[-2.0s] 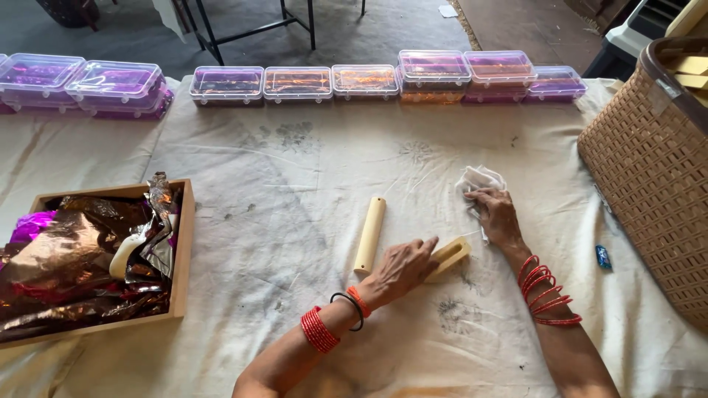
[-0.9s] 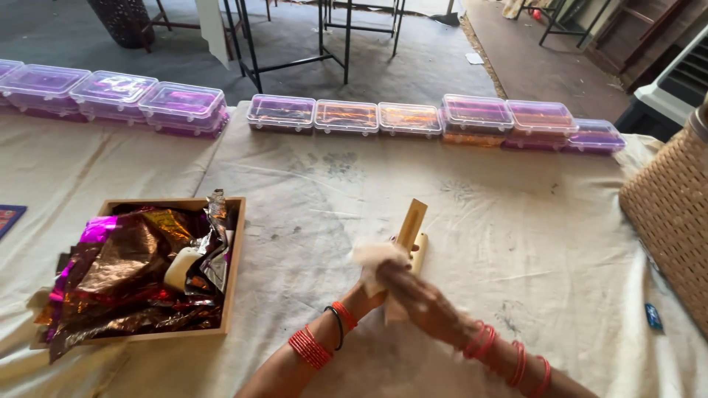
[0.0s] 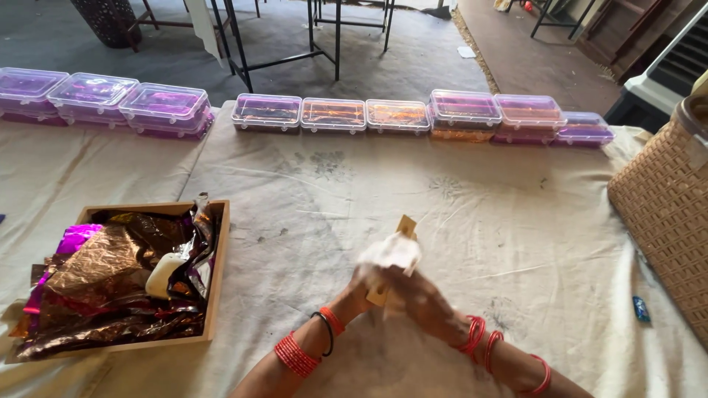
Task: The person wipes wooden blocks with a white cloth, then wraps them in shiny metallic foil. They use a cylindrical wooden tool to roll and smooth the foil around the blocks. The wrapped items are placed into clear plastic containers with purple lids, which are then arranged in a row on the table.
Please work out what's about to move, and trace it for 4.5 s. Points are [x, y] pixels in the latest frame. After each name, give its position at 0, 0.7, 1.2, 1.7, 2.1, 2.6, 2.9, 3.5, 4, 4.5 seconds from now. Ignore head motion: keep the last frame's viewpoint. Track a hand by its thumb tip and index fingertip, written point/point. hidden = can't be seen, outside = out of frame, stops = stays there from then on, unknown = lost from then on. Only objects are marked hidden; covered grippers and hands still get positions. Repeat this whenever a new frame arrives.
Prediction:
slotted half-round wooden block: [393, 261] [398, 266] [382, 254] [380, 254] [379, 279] [383, 287] [376, 295] [387, 279] [400, 289] [400, 280]
white cloth: [391, 256] [370, 270] [363, 272] [368, 269] [399, 244] [399, 240] [375, 254] [409, 244] [423, 223] [411, 228]
left hand: [377, 253]/[399, 250] [385, 256]/[400, 238] [372, 253]/[382, 232] [377, 254]/[390, 251] [386, 255]/[396, 244] [383, 255]/[397, 255] [381, 261]/[395, 256] [377, 255]/[393, 247] [385, 260]/[404, 253] [389, 254]/[412, 246]
right hand: [395, 290]/[388, 267] [386, 300]/[373, 290] [387, 302]/[364, 279] [384, 305]/[370, 281] [410, 277]/[401, 252] [400, 285]/[395, 259] [385, 291]/[376, 265] [403, 289]/[397, 253] [409, 275]/[405, 242] [411, 271]/[402, 246]

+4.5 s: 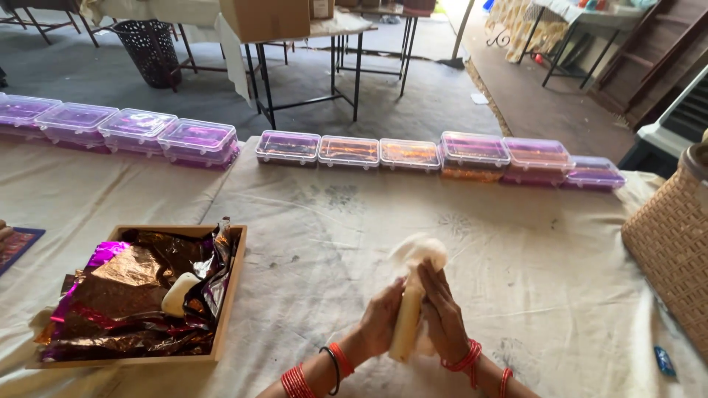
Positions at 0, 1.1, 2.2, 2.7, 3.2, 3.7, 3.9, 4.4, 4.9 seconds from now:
slotted half-round wooden block: [409, 313] [415, 316] [387, 372] [377, 290] [404, 299] [408, 317] [398, 301] [398, 291] [393, 291]
white cloth: [421, 260] [435, 255] [428, 303] [406, 294] [398, 328] [399, 303] [392, 307] [390, 314] [386, 305]
left hand: [399, 285]/[423, 278] [401, 273]/[433, 272] [405, 354]/[407, 296] [366, 270]/[385, 273] [398, 294]/[412, 291] [408, 304]/[413, 288] [392, 291]/[400, 276] [396, 285]/[404, 268] [387, 279]/[398, 272]
right hand: [420, 304]/[412, 278] [423, 293]/[425, 262] [442, 336]/[419, 277] [414, 311]/[413, 299] [405, 317]/[397, 303] [413, 310]/[404, 290] [393, 338]/[381, 317] [401, 337]/[386, 314] [397, 329]/[386, 310]

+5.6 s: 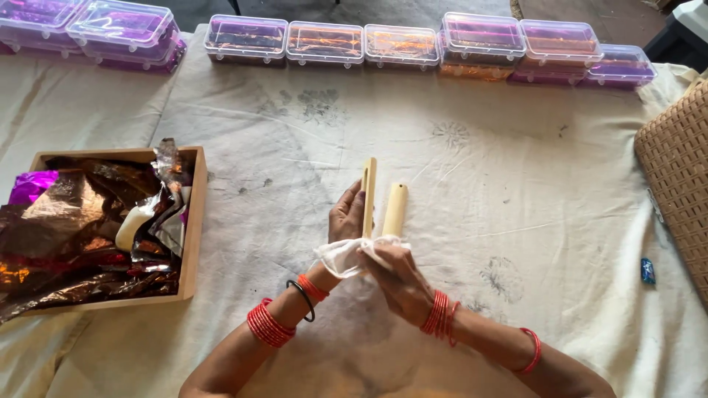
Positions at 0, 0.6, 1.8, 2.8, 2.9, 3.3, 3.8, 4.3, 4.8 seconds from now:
slotted half-round wooden block: [368, 210] [378, 215] [391, 220] [417, 247] [390, 229] [431, 259] [399, 240] [376, 217] [380, 222]
white cloth: [354, 254] [362, 255] [386, 260] [403, 188] [425, 269] [418, 197] [426, 266] [416, 268] [418, 269]
left hand: [368, 198]/[375, 183] [368, 206]/[380, 192] [384, 225]/[390, 194] [418, 253]/[422, 207] [395, 233]/[392, 188] [415, 262]/[426, 222] [379, 231]/[393, 206] [355, 216]/[377, 197] [366, 216]/[378, 191]
right hand: [378, 265]/[367, 248] [387, 258]/[383, 237] [401, 255]/[404, 222] [466, 238]/[427, 204] [444, 259]/[412, 220] [466, 242]/[453, 196] [404, 283]/[396, 240] [388, 318]/[383, 255] [399, 294]/[397, 235]

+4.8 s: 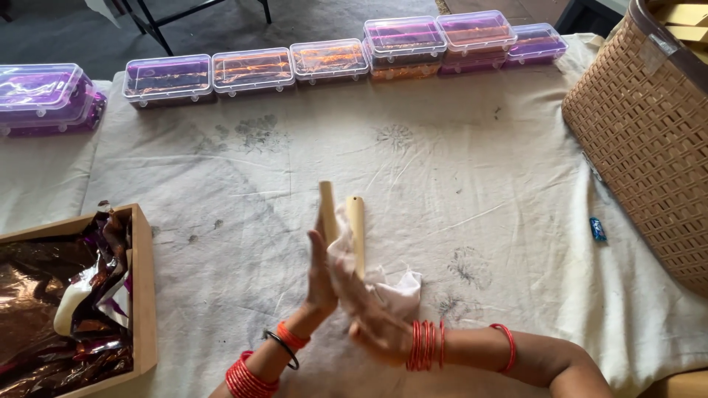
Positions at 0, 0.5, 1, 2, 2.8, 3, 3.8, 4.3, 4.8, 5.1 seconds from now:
slotted half-round wooden block: [331, 237] [345, 246] [360, 260] [368, 266] [352, 304] [361, 310] [288, 244] [312, 259] [343, 290] [337, 286]
white cloth: [374, 276] [377, 261] [386, 253] [385, 238] [378, 266] [378, 249] [332, 264] [344, 259] [327, 250] [331, 262]
left hand: [316, 234]/[327, 205] [328, 239]/[351, 228] [333, 244]/[350, 214] [375, 261]/[361, 223] [334, 246]/[348, 208] [345, 249]/[354, 219] [251, 198]/[269, 191] [284, 206]/[309, 202] [325, 235]/[351, 231] [334, 228]/[355, 213]
right hand: [360, 306]/[349, 247] [368, 298]/[362, 237] [372, 277]/[373, 220] [366, 273]/[368, 219] [362, 299]/[364, 241] [361, 281]/[360, 229] [355, 293]/[339, 241] [353, 266]/[341, 247] [338, 264]/[324, 245] [348, 279]/[338, 264]

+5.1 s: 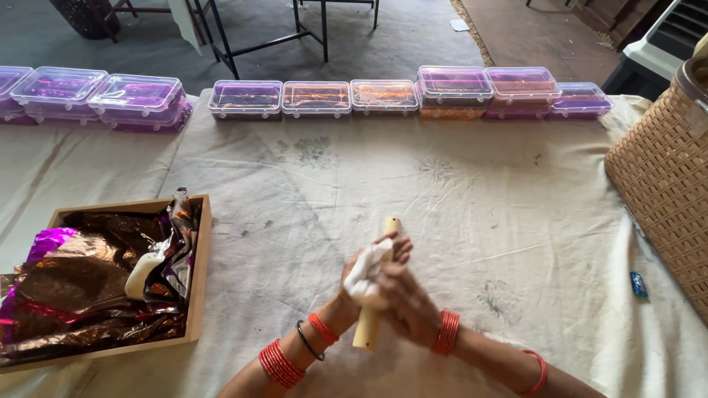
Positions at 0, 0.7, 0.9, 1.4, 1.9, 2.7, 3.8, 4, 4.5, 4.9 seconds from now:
slotted half-round wooden block: [371, 301] [367, 287] [363, 290] [402, 298] [391, 268] [374, 265] [384, 273] [381, 280] [381, 277] [383, 266]
white cloth: [368, 275] [401, 265] [372, 299] [391, 259] [372, 270] [361, 262] [389, 256] [394, 249] [380, 255] [366, 283]
left hand: [373, 245]/[394, 234] [360, 235]/[378, 228] [359, 243]/[373, 232] [396, 268]/[407, 264] [387, 255]/[397, 233] [365, 248]/[384, 248] [378, 250]/[392, 241] [382, 253]/[399, 250] [382, 263]/[393, 263] [376, 250]/[391, 239]
right hand: [383, 294]/[375, 278] [414, 266]/[417, 260] [379, 332]/[381, 305] [403, 264]/[404, 248] [389, 310]/[382, 301] [383, 301]/[378, 295] [385, 294]/[386, 288] [402, 262]/[407, 259] [393, 267]/[400, 266] [381, 311]/[376, 311]

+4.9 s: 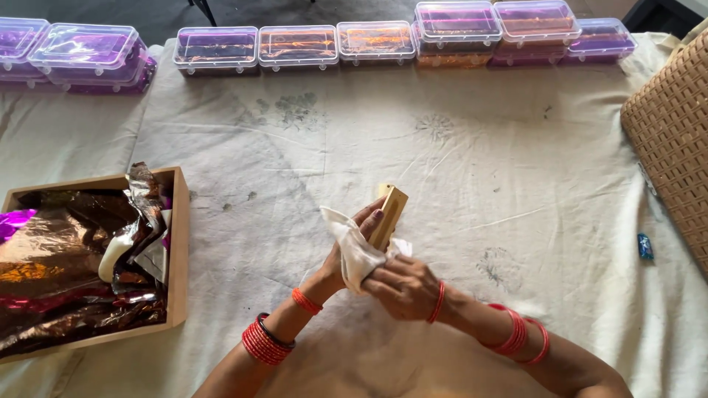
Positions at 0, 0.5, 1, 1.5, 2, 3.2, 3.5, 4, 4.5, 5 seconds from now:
slotted half-round wooden block: [377, 234] [378, 241] [370, 232] [376, 244] [375, 243] [381, 248] [373, 239] [382, 249] [383, 255] [377, 245]
white cloth: [360, 252] [367, 247] [352, 278] [373, 243] [361, 223] [397, 248] [398, 255] [401, 229] [412, 223] [407, 233]
left hand: [369, 217]/[386, 205] [367, 223]/[382, 217] [359, 207]/[375, 195] [368, 223]/[385, 202] [365, 223]/[376, 203] [386, 225]/[403, 215] [380, 221]/[390, 209] [389, 226]/[398, 208] [392, 232]/[403, 219] [378, 222]/[395, 215]
right hand: [375, 281]/[370, 280] [381, 284]/[381, 279] [373, 290]/[361, 282] [383, 251]/[378, 235] [393, 250]/[380, 238] [385, 272]/[383, 269] [383, 286]/[367, 289] [395, 252]/[392, 242] [403, 238]/[398, 227] [410, 221]/[403, 204]

